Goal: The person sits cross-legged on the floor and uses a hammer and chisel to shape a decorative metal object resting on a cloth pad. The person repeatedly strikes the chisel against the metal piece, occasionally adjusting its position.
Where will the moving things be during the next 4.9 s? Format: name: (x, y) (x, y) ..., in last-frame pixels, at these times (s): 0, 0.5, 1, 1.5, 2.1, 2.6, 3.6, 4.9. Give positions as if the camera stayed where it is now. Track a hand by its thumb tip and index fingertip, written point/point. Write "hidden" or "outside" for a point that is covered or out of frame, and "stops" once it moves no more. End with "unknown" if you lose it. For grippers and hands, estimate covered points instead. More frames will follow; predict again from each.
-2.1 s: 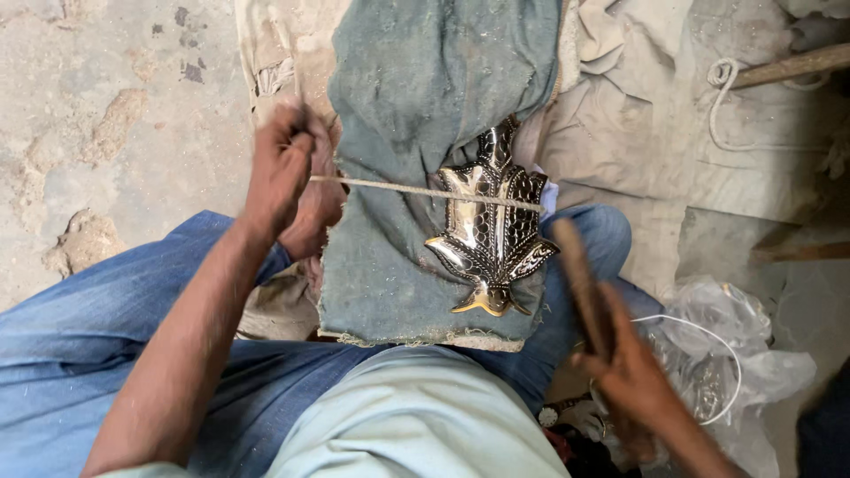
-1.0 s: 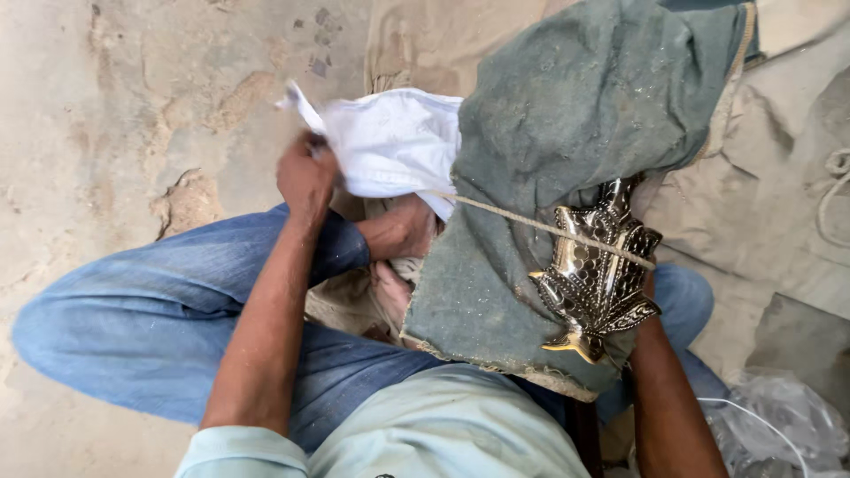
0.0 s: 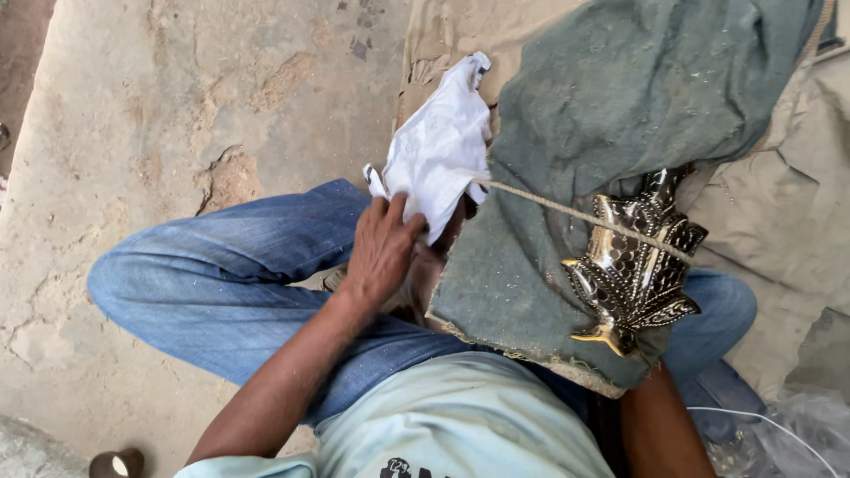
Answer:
wooden mallet stick: (604, 428) (604, 428) (604, 428) (604, 428) (604, 428) (604, 428) (575, 421) (839, 441)
dark metal chisel: hidden hidden (409, 261) hidden hidden hidden (485, 293) (645, 327)
white cloth: (436, 149) (414, 207) (414, 207) (414, 207) (421, 191) (414, 173) stops
left hand: (408, 242)/(419, 226) (449, 311)/(460, 288) (397, 263)/(403, 261) (472, 136)/(467, 129) (422, 117)/(414, 116) (424, 299)/(425, 298) (492, 317)/(518, 288) (621, 340)/(677, 317)
right hand: (610, 280)/(607, 269) (611, 284)/(608, 273) (604, 275)/(602, 264) (692, 305)/(696, 289) (688, 320)/(690, 301) (678, 315)/(679, 299) (554, 418)/(589, 383) (763, 468)/(813, 447)

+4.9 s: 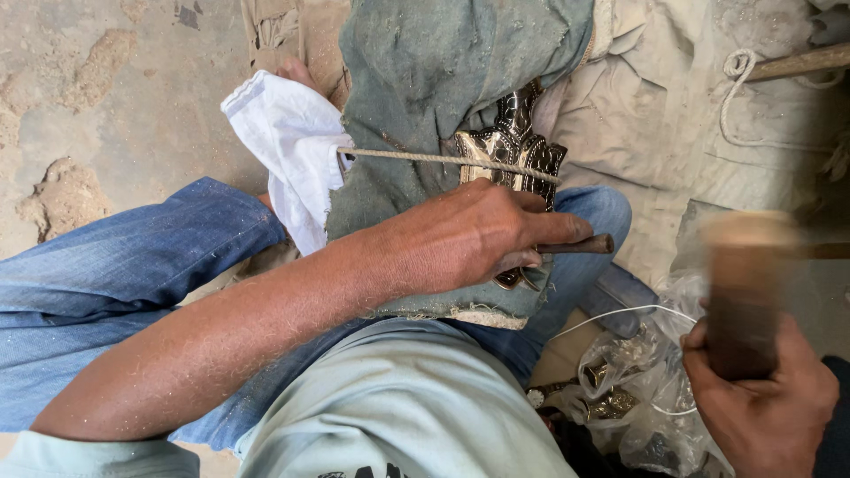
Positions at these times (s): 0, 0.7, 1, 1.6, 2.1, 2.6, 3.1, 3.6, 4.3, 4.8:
wooden mallet stick: (744, 299) (760, 275) (702, 277) (683, 310) (795, 342) (796, 319) (676, 283) (692, 282) (774, 276) (694, 290)
left hand: (546, 265)/(591, 227) (544, 265)/(598, 226) (545, 259)/(597, 226) (541, 280)/(599, 237) (543, 280)/(595, 233) (538, 273)/(594, 228) (532, 279)/(585, 237) stops
right hand: (689, 339)/(724, 307) (688, 323)/(717, 296) (677, 327)/(702, 295) (701, 345)/(739, 328) (700, 354)/(738, 342) (690, 317)/(740, 300) (690, 315)/(721, 293) (689, 309)/(725, 294) (683, 302)/(713, 295) (686, 326)/(717, 294)

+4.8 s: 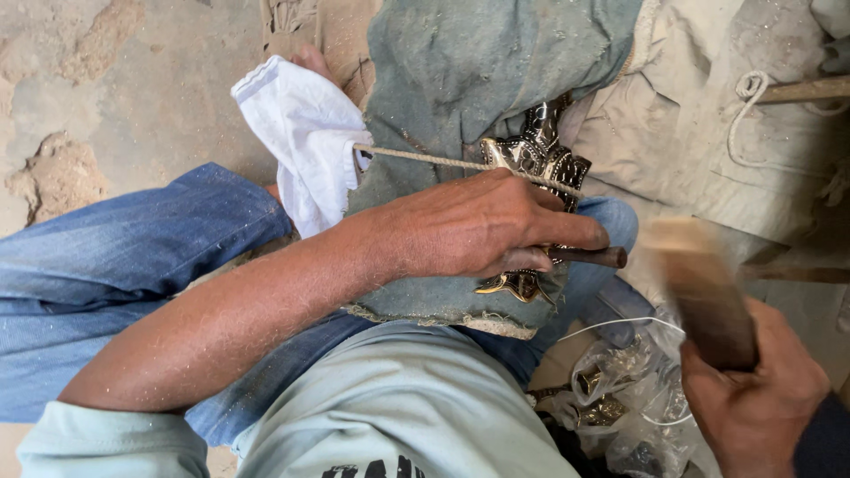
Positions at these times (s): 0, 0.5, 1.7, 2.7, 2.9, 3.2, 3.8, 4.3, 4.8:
wooden mallet stick: (704, 295) (787, 293) (724, 280) (774, 237) (774, 234) (713, 246) (780, 238) (693, 265) (778, 283)
dark metal chisel: (579, 255) (575, 253) (573, 244) (572, 237) (572, 235) stops
left hand: (550, 280)/(610, 242) (547, 279)/(608, 232) (547, 272)/(595, 226) (542, 268)/(592, 216) (553, 268)/(602, 215) (544, 263)/(595, 208) (544, 263)/(598, 209) (550, 262)/(603, 206) (554, 263)/(605, 207)
right hand: (680, 329)/(710, 300) (690, 328)/(718, 302) (694, 315)/(720, 293) (686, 288)/(717, 266) (682, 293)/(715, 265) (689, 301)/(711, 271) (691, 300)/(716, 277) (689, 307)/(710, 280) (687, 301)/(723, 264)

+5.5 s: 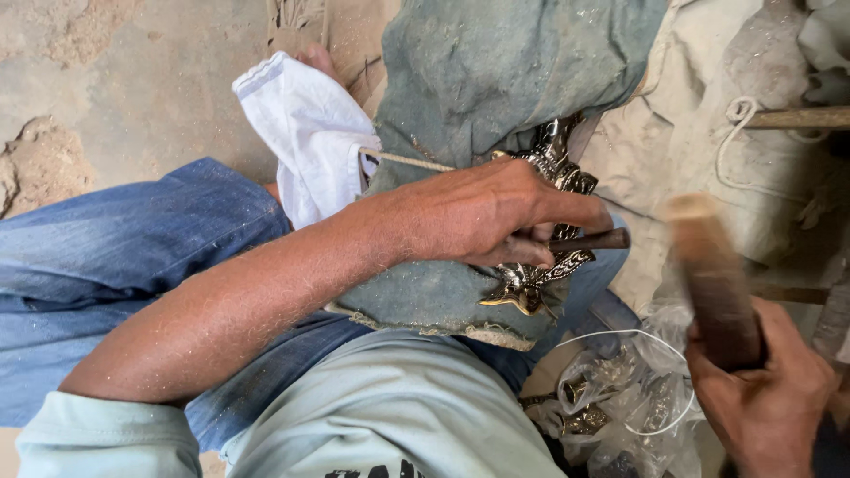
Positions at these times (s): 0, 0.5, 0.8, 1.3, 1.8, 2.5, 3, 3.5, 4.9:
wooden mallet stick: (715, 283) (789, 293) (762, 307) (753, 308) (664, 299) (681, 300) (757, 305) (678, 300) (684, 307)
dark metal chisel: (584, 242) (579, 251) (586, 261) (577, 262) (577, 256) stops
left hand: (555, 271)/(612, 221) (547, 278)/(612, 233) (549, 280)/(616, 243) (535, 281)/(599, 247) (546, 279)/(597, 243) (542, 275)/(597, 239) (548, 277)/(605, 238) (549, 279)/(610, 237) (550, 277)/(615, 242)
right hand: (698, 335)/(716, 307) (692, 344)/(723, 328) (685, 345)/(705, 341) (678, 347)/(707, 337) (656, 334)/(682, 319) (661, 332)/(686, 322) (674, 331)/(702, 317) (679, 329)/(706, 320) (697, 345)/(702, 344)

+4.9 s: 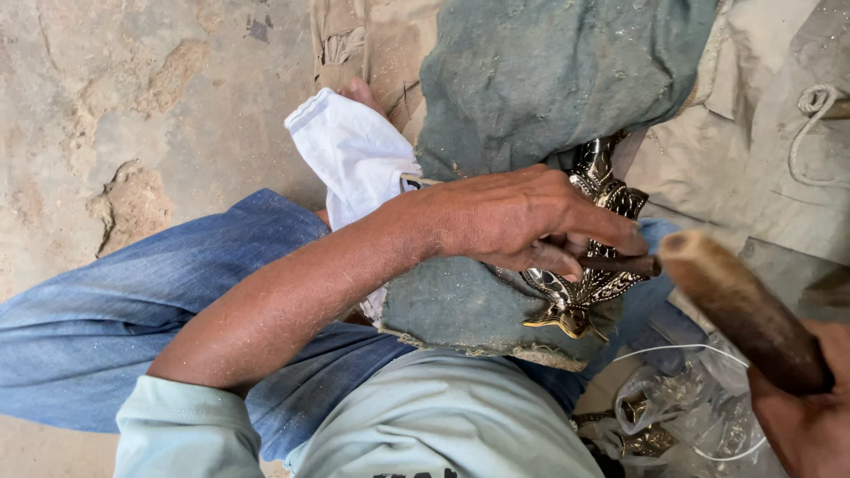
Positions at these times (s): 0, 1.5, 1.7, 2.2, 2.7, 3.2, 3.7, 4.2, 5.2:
wooden mallet stick: (746, 312) (797, 427) (796, 445) (697, 392) (724, 404) outside (735, 407) (707, 396) (644, 320)
dark metal chisel: (614, 263) (605, 282) (613, 306) (607, 317) (609, 311) (610, 317) (611, 318) (608, 321) (559, 317)
left hand: (581, 286)/(647, 248) (583, 304)/(629, 261) (579, 306)/(629, 293) (574, 315)/(627, 309) (582, 314)/(630, 296) (573, 324)/(634, 308) (574, 324)/(636, 306) (572, 326)/(636, 310) (521, 298)/(586, 300)
right hand: (765, 354)/(770, 353) (697, 421)/(748, 410) (680, 431)/(740, 435) (689, 428)/(748, 410) (710, 431)/(768, 419) (699, 427)/(738, 423) (696, 434)/(745, 426) (687, 435)/(726, 433) (615, 365)/(631, 355)

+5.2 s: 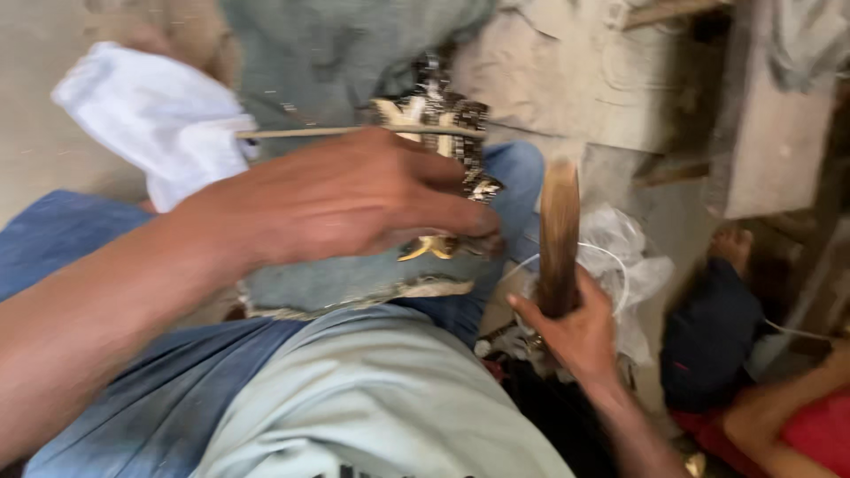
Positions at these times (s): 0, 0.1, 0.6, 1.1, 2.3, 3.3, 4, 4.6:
wooden mallet stick: (558, 246) (549, 266) hidden hidden hidden hidden hidden hidden
dark metal chisel: (478, 243) (502, 235) (473, 206) (455, 179) (437, 151) (362, 154) (349, 138) (358, 131)
white cable: (614, 259) (614, 259) (614, 259) (614, 259) (689, 369) (660, 300) (657, 299) (652, 299)
left hand: (437, 231)/(502, 219) (443, 231)/(498, 207) (456, 224)/(478, 190) (444, 214)/(456, 169) (438, 189)/(445, 150) (382, 196)/(374, 169) (374, 184)/(362, 166) (385, 166)/(375, 134)
right hand: (539, 294)/(551, 282) (506, 289)/(525, 270) (519, 329)/(508, 304) (501, 324)/(501, 310) (673, 396)/(671, 384) (482, 380)/(480, 369) (480, 384)/(484, 381) (551, 415)/(538, 403)

